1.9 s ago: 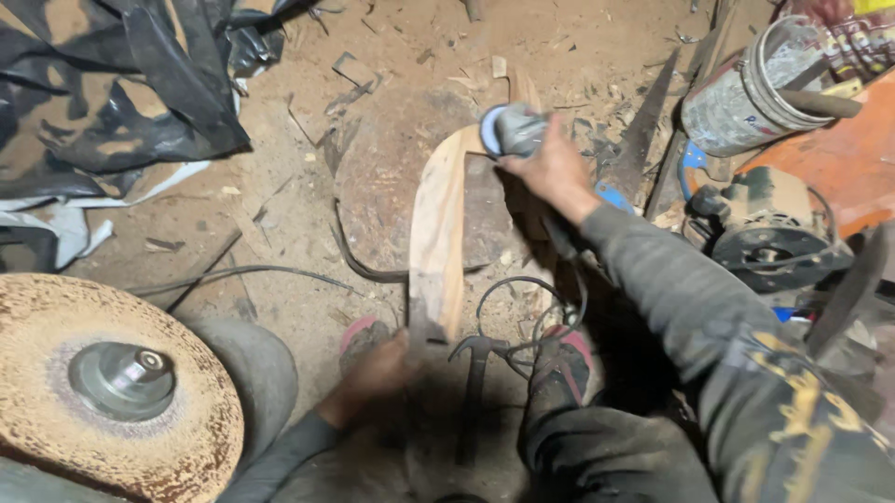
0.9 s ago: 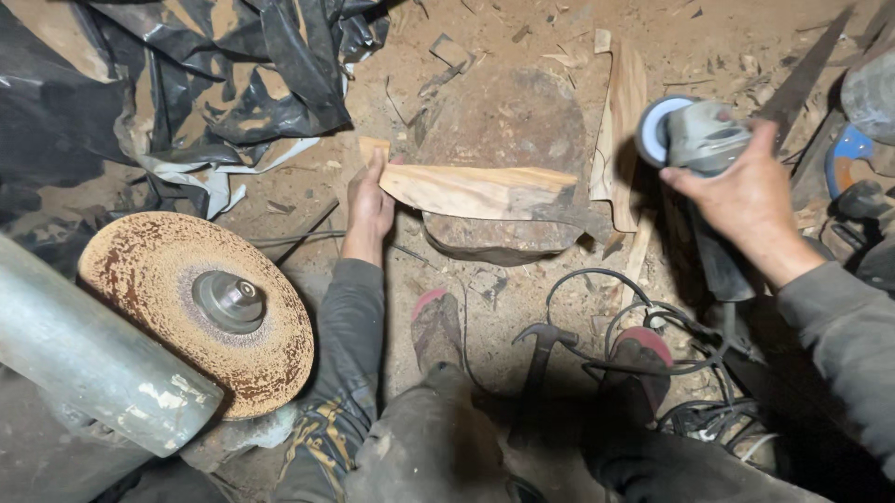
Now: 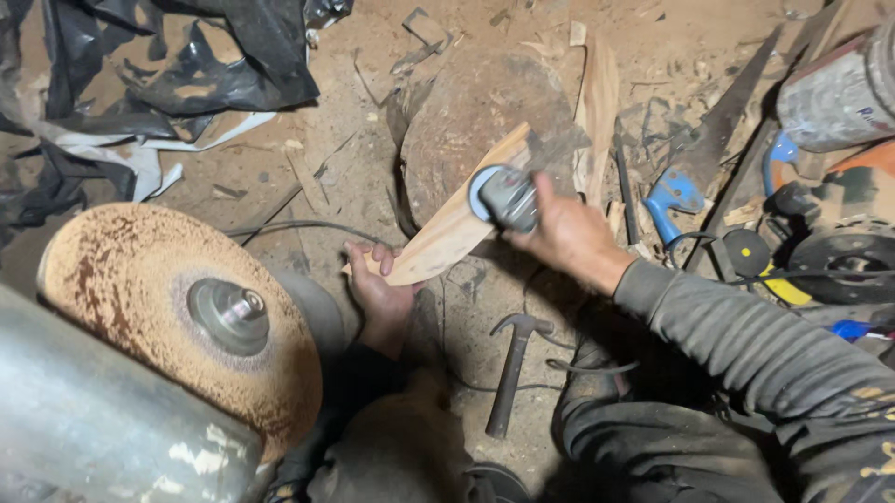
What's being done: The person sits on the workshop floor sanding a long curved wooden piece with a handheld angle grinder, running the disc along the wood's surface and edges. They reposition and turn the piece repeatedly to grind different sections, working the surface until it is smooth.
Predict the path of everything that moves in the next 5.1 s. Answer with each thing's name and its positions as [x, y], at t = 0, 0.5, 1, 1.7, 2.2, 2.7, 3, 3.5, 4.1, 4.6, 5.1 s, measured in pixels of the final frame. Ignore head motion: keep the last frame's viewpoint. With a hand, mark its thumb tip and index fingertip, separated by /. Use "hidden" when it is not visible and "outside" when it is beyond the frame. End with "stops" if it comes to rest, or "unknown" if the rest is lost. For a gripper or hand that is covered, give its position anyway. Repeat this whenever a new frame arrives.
handheld angle grinder: [512, 201] [517, 208] [611, 138] [521, 195] [576, 145] [536, 151] [533, 142] [526, 153] [565, 202] [502, 229] [518, 202]
long curved wooden piece: [459, 221] [452, 200] [444, 226] [448, 226] [453, 226] [456, 223] [455, 223] [455, 227] [496, 200] [499, 196] [491, 207]
left hand: [341, 245]/[365, 250] [338, 243]/[362, 246] [321, 274]/[344, 278] [322, 275]/[342, 284] [321, 277]/[344, 283] [326, 269]/[344, 279] [325, 271]/[343, 275] [330, 272]/[350, 279] [385, 228]/[405, 236] [376, 238]/[397, 245] [377, 239]/[396, 248]
right hand: [514, 242]/[541, 185] [513, 243]/[544, 183] [585, 161]/[644, 122] [515, 233]/[544, 177] [556, 173]/[607, 130] [527, 186]/[569, 130] [512, 174]/[560, 111] [515, 190]/[555, 133] [554, 232]/[603, 180] [505, 267]/[527, 208] [513, 240]/[546, 182]

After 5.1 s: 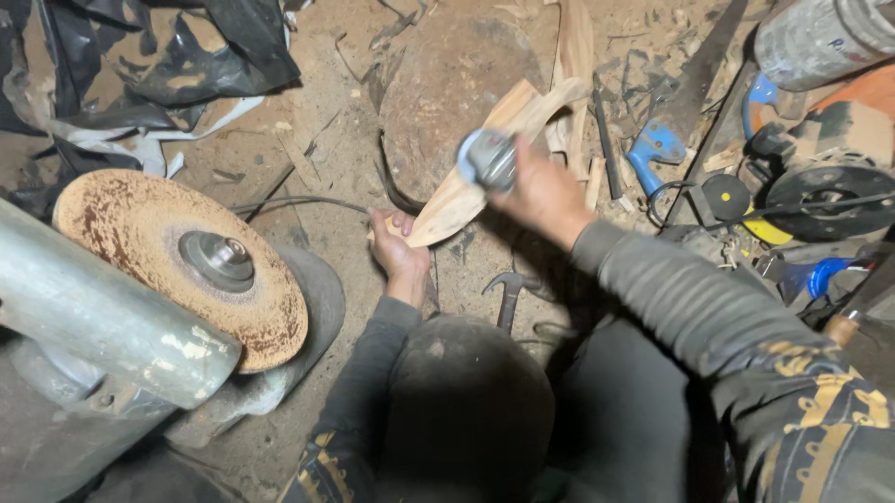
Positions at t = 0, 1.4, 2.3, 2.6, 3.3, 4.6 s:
handheld angle grinder: [494, 162] [468, 179] [463, 213] [560, 121] [467, 234] [584, 119]
long curved wooden piece: [473, 170] [461, 180] [473, 180] [464, 188] [473, 180] [467, 181]
left hand: [366, 209]/[385, 217] [358, 225]/[377, 233] [353, 232]/[371, 241] [352, 235]/[369, 243] stops
right hand: [491, 199]/[519, 140] [473, 220]/[496, 163] [474, 246]/[485, 183] [541, 155]/[593, 105] [477, 269]/[489, 211] [563, 146]/[615, 103]

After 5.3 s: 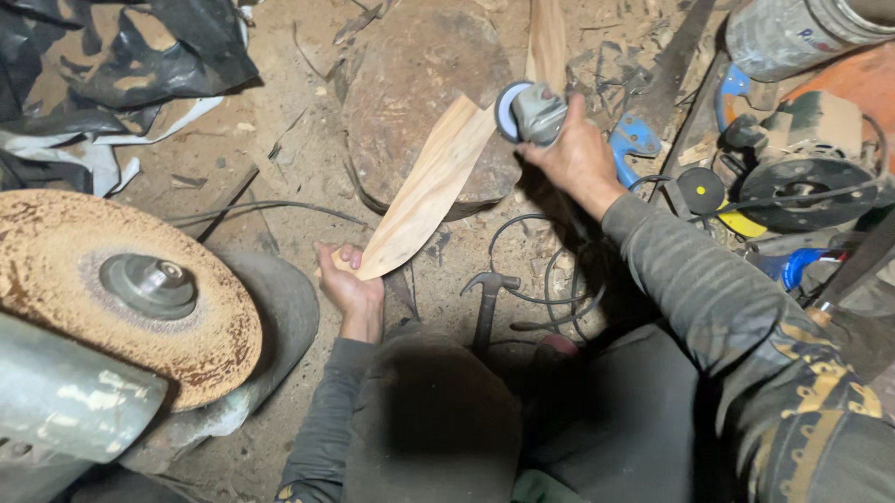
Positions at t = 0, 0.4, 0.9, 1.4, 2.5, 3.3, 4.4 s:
handheld angle grinder: [540, 120] [441, 243] [582, 106] [650, 129] hidden hidden [518, 178]
long curved wooden piece: [427, 190] [429, 185] [412, 188] [451, 128] [483, 120] [453, 122] [433, 210]
left hand: [314, 245]/[330, 252] [315, 245]/[332, 252] [309, 258]/[329, 262] [448, 272]/[441, 278] [556, 136]/[549, 122] [474, 191]/[418, 158] [436, 268]/[423, 252]
right hand: [520, 152]/[568, 103] [457, 279]/[464, 213] [554, 109]/[621, 68] [609, 139]/[702, 92] [584, 178]/[612, 150] [546, 169]/[577, 125] [511, 213]/[538, 141]

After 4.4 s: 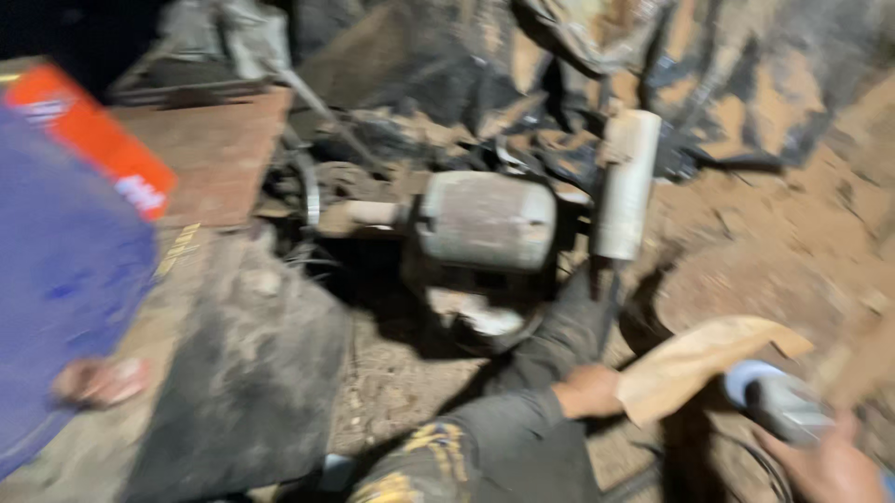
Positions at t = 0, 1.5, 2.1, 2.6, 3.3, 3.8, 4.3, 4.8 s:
handheld angle grinder: [783, 408] [756, 363] [862, 408] [766, 377] [828, 390] [727, 410] [765, 394] [791, 386]
long curved wooden piece: [692, 361] [676, 384] [686, 382] [680, 383] [687, 380] [680, 372] [673, 374] [668, 365]
left hand: [641, 404]/[635, 387] [592, 413]/[590, 398] [594, 411]/[589, 397] [591, 409]/[586, 396] [591, 407]/[587, 395] [591, 402]/[591, 390] [584, 396]/[582, 384] [589, 379]/[582, 369]
right hand: [753, 427]/[829, 399] [725, 381]/[791, 366] [822, 405]/outside [739, 397]/[807, 383] [794, 395]/[880, 400] [706, 443]/[765, 418] [737, 419]/[805, 406] [760, 398]/[837, 392]

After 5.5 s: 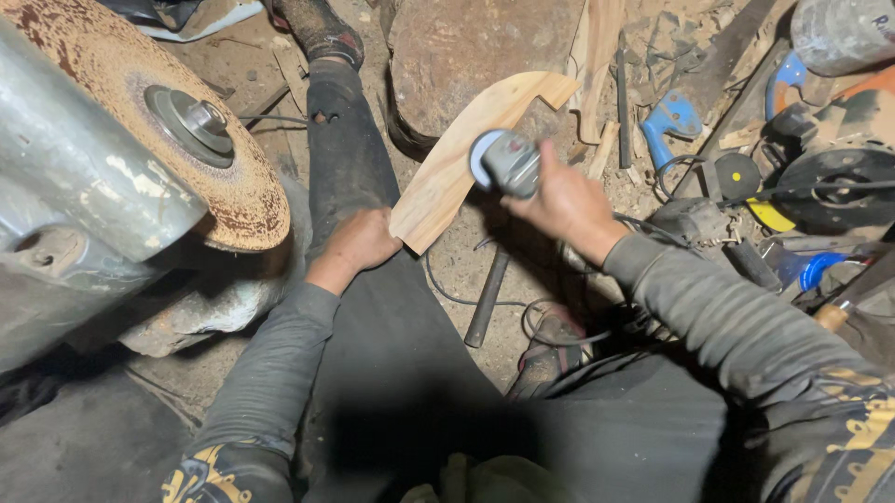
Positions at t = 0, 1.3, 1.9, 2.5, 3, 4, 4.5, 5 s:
handheld angle grinder: [510, 163] [506, 189] [509, 172] [492, 166] [617, 102] [497, 139] [581, 88] [601, 82]
right hand: [507, 206]/[539, 140] [501, 231]/[534, 167] [505, 214]/[542, 148] [496, 203]/[526, 129] [589, 119]/[658, 80] [493, 181]/[530, 117] [557, 115]/[618, 71] [571, 94]/[640, 56]

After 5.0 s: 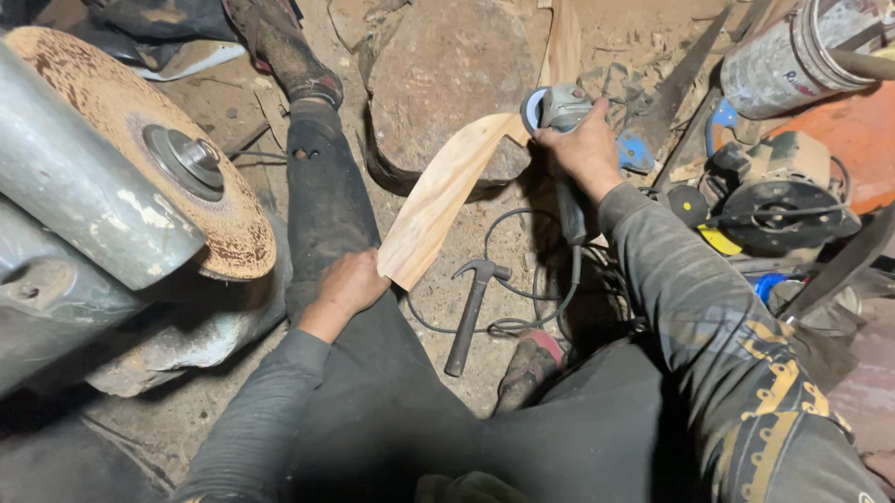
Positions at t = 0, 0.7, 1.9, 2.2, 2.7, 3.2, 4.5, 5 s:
handheld angle grinder: [564, 123] [531, 122] [524, 131] [581, 130] [460, 187] [520, 126] [463, 207] [505, 150]
right hand: [537, 133]/[596, 101] [511, 149]/[563, 110] [507, 160]/[557, 116] [558, 140]/[614, 113] [467, 227]/[492, 173] [504, 156]/[551, 115] [467, 249]/[493, 193] [496, 185]/[536, 130]

